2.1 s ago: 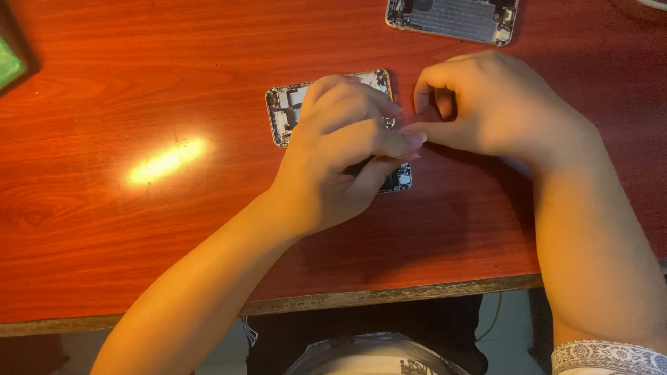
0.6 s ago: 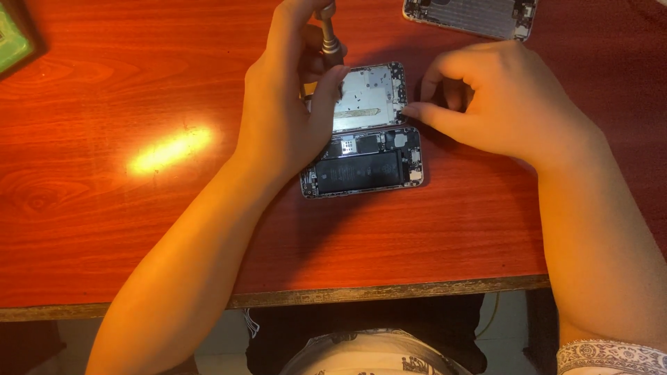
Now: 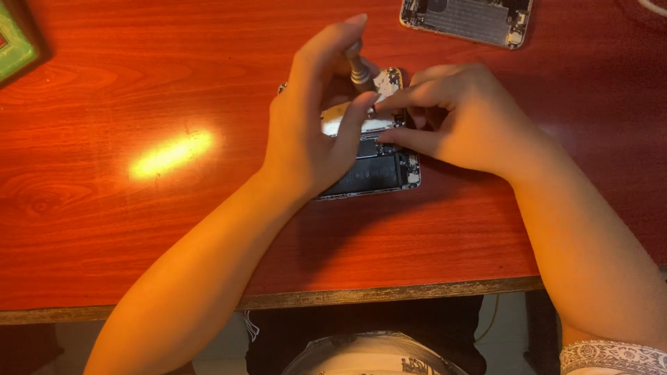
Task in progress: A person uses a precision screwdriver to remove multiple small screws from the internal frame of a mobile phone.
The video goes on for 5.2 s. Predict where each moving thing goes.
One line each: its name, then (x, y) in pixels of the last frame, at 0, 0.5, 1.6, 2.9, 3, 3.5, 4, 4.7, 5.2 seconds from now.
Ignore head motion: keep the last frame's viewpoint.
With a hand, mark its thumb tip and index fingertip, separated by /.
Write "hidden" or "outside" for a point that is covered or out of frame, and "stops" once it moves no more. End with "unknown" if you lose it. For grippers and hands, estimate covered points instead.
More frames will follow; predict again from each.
metal precision screwdriver: (363, 80) (379, 94) (381, 105) (420, 145) (420, 144) (409, 134) (376, 91) (399, 134) (406, 141)
left hand: (367, 91)/(354, 27) (381, 105)/(379, 47) (390, 121)/(378, 60) (415, 164)/(441, 114) (416, 163)/(442, 113) (409, 149)/(418, 97) (393, 109)/(355, 37) (395, 148)/(396, 102) (409, 160)/(413, 102)
right hand: (384, 141)/(375, 112) (379, 126)/(397, 127) (413, 118)/(430, 114) (430, 134)/(434, 119) (431, 134)/(433, 119) (423, 129)/(436, 121) (413, 140)/(433, 116) (433, 128)/(432, 118) (421, 130)/(430, 118)

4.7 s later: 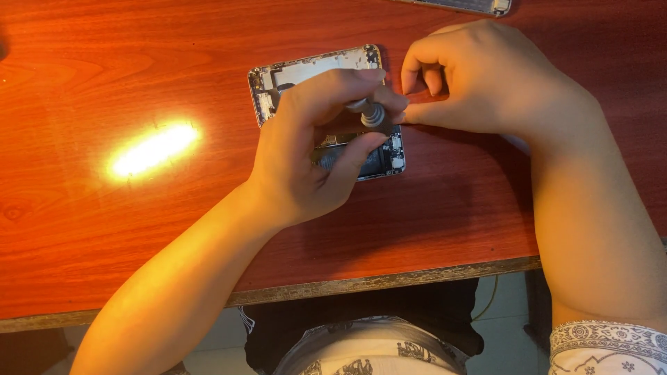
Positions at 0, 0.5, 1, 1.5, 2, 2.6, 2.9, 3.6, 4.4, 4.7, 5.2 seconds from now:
metal precision screwdriver: (374, 117) (386, 123) (391, 128) (395, 134) (360, 91) (357, 88) (358, 89) (397, 135) stops
left hand: (373, 132)/(367, 81) (392, 143)/(390, 80) (397, 145)/(405, 89) (397, 150)/(410, 97) (377, 114)/(347, 46) (373, 109)/(345, 42) (373, 110)/(345, 45) (400, 152)/(414, 100) stops
right hand: (418, 108)/(417, 97) (406, 110)/(415, 96) (409, 112)/(420, 97) (419, 114)/(419, 96) (398, 108)/(393, 107) (377, 134)/(386, 129) (384, 139)/(379, 123) (420, 115)/(435, 116) (417, 116)/(435, 117) (417, 116)/(433, 116) (413, 116)/(429, 115)

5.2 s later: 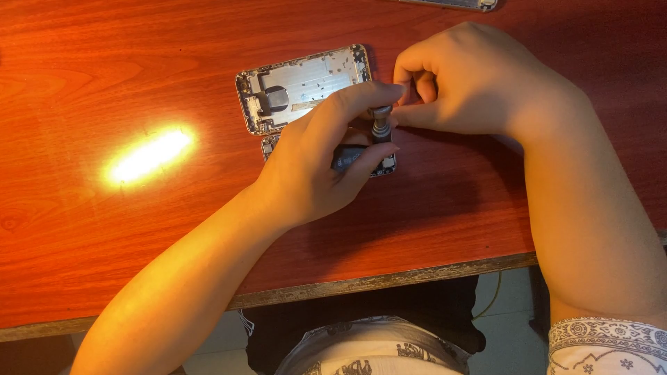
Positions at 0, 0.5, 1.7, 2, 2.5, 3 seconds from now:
metal precision screwdriver: (381, 130) (384, 138) (316, 69) (298, 50) (259, 32) (263, 34)
left hand: (386, 148)/(394, 94) (386, 151)/(400, 106) (393, 160)/(433, 151) (311, 77)/(282, 12) (276, 48)/outside (284, 49)/outside
right hand: (401, 114)/(416, 113) (408, 118)/(421, 114) (415, 126)/(416, 115) (385, 124)/(416, 112) (387, 112)/(410, 105) (366, 102)/(368, 84)

